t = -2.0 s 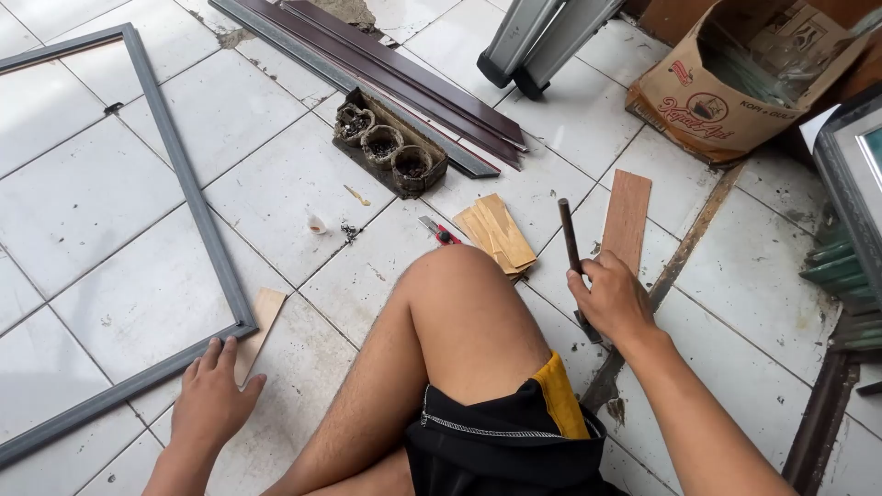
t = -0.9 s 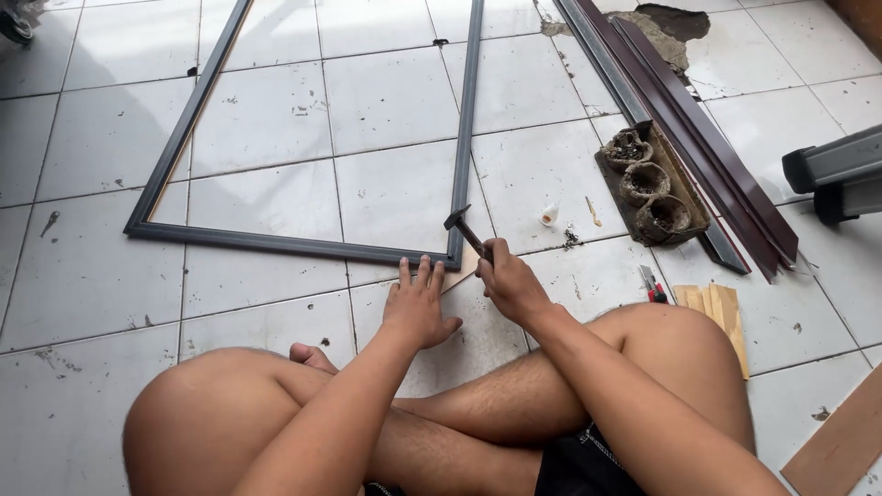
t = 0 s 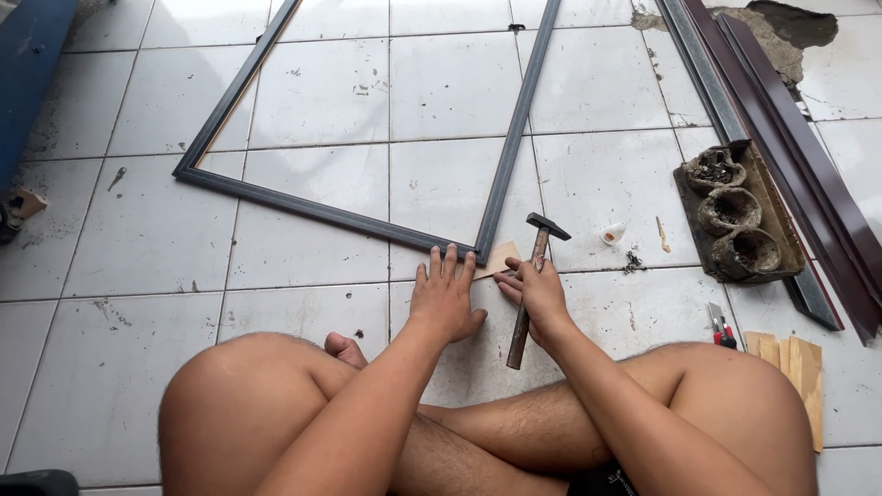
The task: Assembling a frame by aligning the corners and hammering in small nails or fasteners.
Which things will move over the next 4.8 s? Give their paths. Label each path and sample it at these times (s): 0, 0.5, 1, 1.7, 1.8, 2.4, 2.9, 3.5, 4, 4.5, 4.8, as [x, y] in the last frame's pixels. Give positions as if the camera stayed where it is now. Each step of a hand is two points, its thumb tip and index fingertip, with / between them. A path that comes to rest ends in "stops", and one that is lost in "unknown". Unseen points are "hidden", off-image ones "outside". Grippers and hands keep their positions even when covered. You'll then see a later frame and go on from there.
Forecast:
wooden-handled hammer: [532, 280] [509, 269] [502, 273] [514, 257] [500, 274] [500, 276] [540, 265] [571, 280] stops
small metal fastener: hidden hidden hidden hidden hidden hidden hidden hidden hidden [643, 253] [568, 256]
left hand: [483, 312]/[469, 258] [488, 314]/[478, 262] [488, 310]/[479, 262] [490, 314]/[477, 266] [487, 314]/[477, 266] [487, 314]/[478, 265] [489, 315]/[477, 266] [491, 301]/[483, 275] [484, 300]/[470, 258] stops
right hand: [516, 273]/[516, 264] [510, 282]/[507, 249] [501, 286]/[486, 249] [507, 275]/[501, 234] [502, 286]/[486, 250] [501, 288]/[484, 251] [538, 279]/[535, 241] [680, 233]/[678, 229] [646, 244]/[643, 247] [647, 250]/[650, 247] [572, 256]/[568, 248]

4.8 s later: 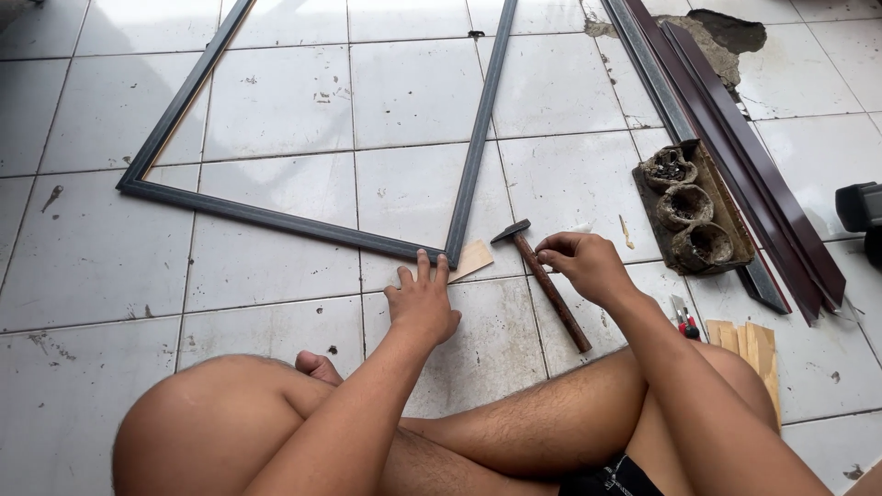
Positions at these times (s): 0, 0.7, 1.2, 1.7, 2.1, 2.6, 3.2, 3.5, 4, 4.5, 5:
wooden-handled hammer: [546, 281] [546, 281] [535, 265] [522, 248] [497, 272] [482, 273] [477, 265] [482, 258] [476, 276] [480, 267] [476, 278]
small metal fastener: [539, 255] [451, 256] [448, 260] [448, 260] [448, 260] [448, 260] hidden hidden hidden hidden hidden
right hand: [543, 255]/[538, 247] [457, 255]/[451, 250] [485, 239]/[484, 231] [519, 251]/[524, 244] [492, 276]/[494, 265] [483, 278]/[475, 245] [478, 276]/[466, 240] [480, 269]/[473, 232] [473, 283]/[460, 251] [476, 276]/[468, 240] [472, 282]/[461, 251]

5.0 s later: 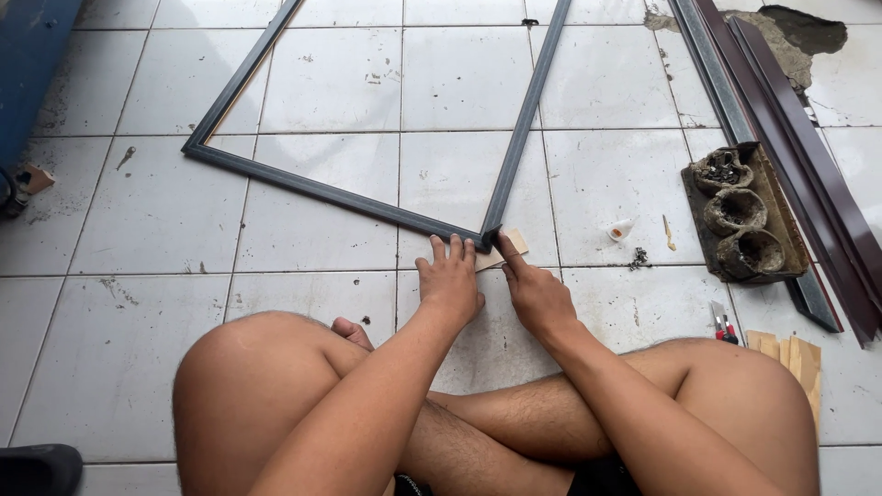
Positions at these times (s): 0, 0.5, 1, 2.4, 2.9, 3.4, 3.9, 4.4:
gray rectangular picture frame: [401, 83] [401, 83] [401, 83] [421, 73] [429, 97] [453, 71] [438, 61] [435, 69]
wooden-handled hammer: [514, 262] [514, 251] [513, 262] [521, 307] stops
left hand: [478, 296]/[468, 245] [477, 295]/[467, 245] [480, 295]/[468, 246] [511, 243]/[489, 219] [501, 226]/[470, 210] [484, 280]/[458, 241] [461, 248]/[467, 224] [468, 257]/[477, 250]
right hand: [508, 267]/[499, 236] [508, 262]/[503, 226] [509, 268]/[501, 239] [550, 222]/[532, 238] [550, 212]/[539, 192] [561, 206]/[555, 195] [509, 275]/[501, 261] [511, 269]/[509, 259]

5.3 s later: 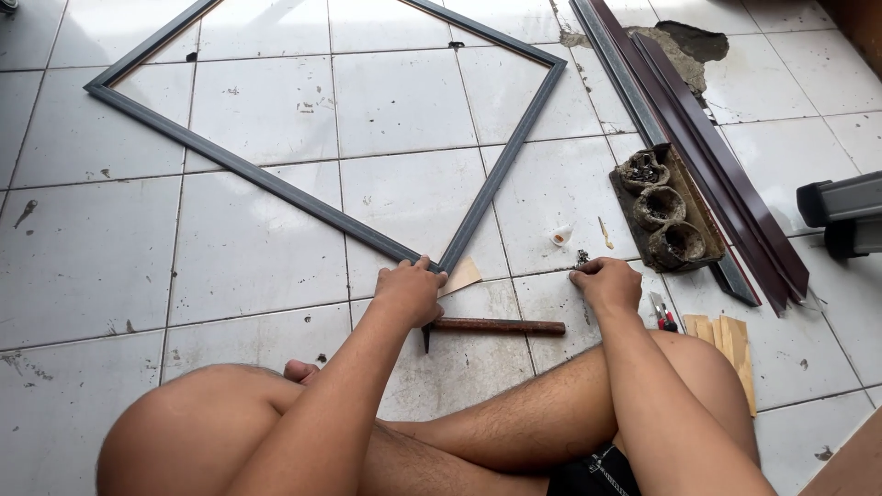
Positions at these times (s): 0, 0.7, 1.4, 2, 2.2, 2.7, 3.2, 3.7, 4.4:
wooden-handled hammer: [488, 327] [488, 327] [488, 327] [488, 327] [479, 323] [486, 271] [471, 286] [476, 266] [472, 266]
small metal fastener: [573, 273] [479, 267] [440, 265] [439, 269] [439, 269] [439, 269] hidden hidden hidden
left hand: [439, 307]/[445, 277] [409, 306]/[431, 275] [416, 316]/[441, 284] [419, 318]/[439, 283] [415, 312]/[440, 282] [415, 317]/[441, 285] [410, 315]/[440, 284] [410, 319]/[438, 286] [408, 323]/[438, 289]
right hand: [579, 276]/[584, 271] [486, 268]/[483, 265] [445, 267]/[441, 260] [451, 267]/[456, 261] [453, 333]/[460, 316] [486, 276]/[478, 254] [469, 285]/[449, 257] [473, 273]/[461, 238] [471, 277]/[460, 241]

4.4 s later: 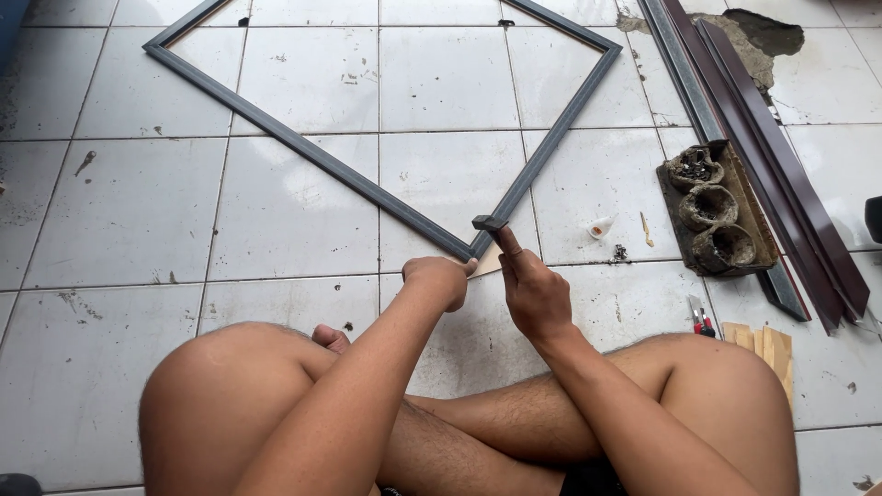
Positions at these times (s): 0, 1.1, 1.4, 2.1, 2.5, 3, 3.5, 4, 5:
wooden-handled hammer: [510, 248] [538, 294] [538, 294] [538, 294] [538, 294] [538, 294] [538, 294] [533, 273] [508, 271]
small metal fastener: hidden hidden [628, 261] [524, 246] [476, 235] [474, 246] [472, 250] [472, 250] hidden
left hand: [437, 301]/[469, 270] [462, 281]/[468, 254] [466, 285]/[473, 264] [450, 292]/[450, 241] [454, 291]/[452, 237] [457, 291]/[452, 237] [458, 291]/[452, 238] [451, 284]/[454, 242] [436, 288]/[455, 251]
right hand: [506, 260]/[499, 223] [629, 243]/[626, 236] [636, 264]/[637, 256] [528, 250]/[530, 243] [494, 237]/[478, 228] [483, 250]/[474, 212] [489, 252]/[491, 234] [523, 271]/[524, 259] [497, 270]/[480, 241]

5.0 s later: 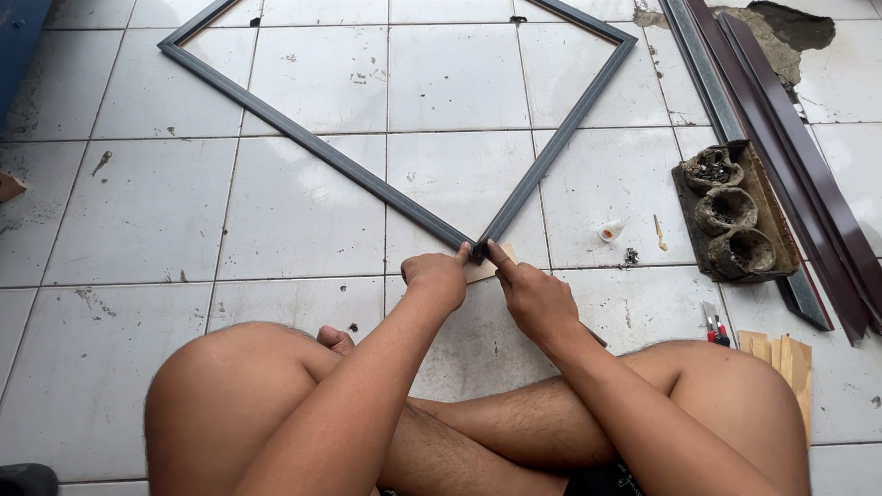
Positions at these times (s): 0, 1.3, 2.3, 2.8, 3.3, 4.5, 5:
gray rectangular picture frame: [413, 74] [413, 74] [413, 74] [413, 74] [424, 78] [400, 118] [412, 107]
wooden-handled hammer: [513, 277] [511, 276] [518, 278] [515, 327] stops
left hand: [441, 291]/[461, 254] [440, 291]/[461, 254] [445, 287]/[462, 255] [453, 262]/[455, 222] [465, 250]/[459, 223] [488, 240]/[470, 221] [447, 212]/[427, 223]
right hand: [503, 275]/[486, 244] [503, 275]/[494, 245] [506, 283]/[500, 261] [491, 338]/[489, 322] [512, 255]/[511, 263] [534, 212]/[518, 203] [535, 206]/[526, 190]

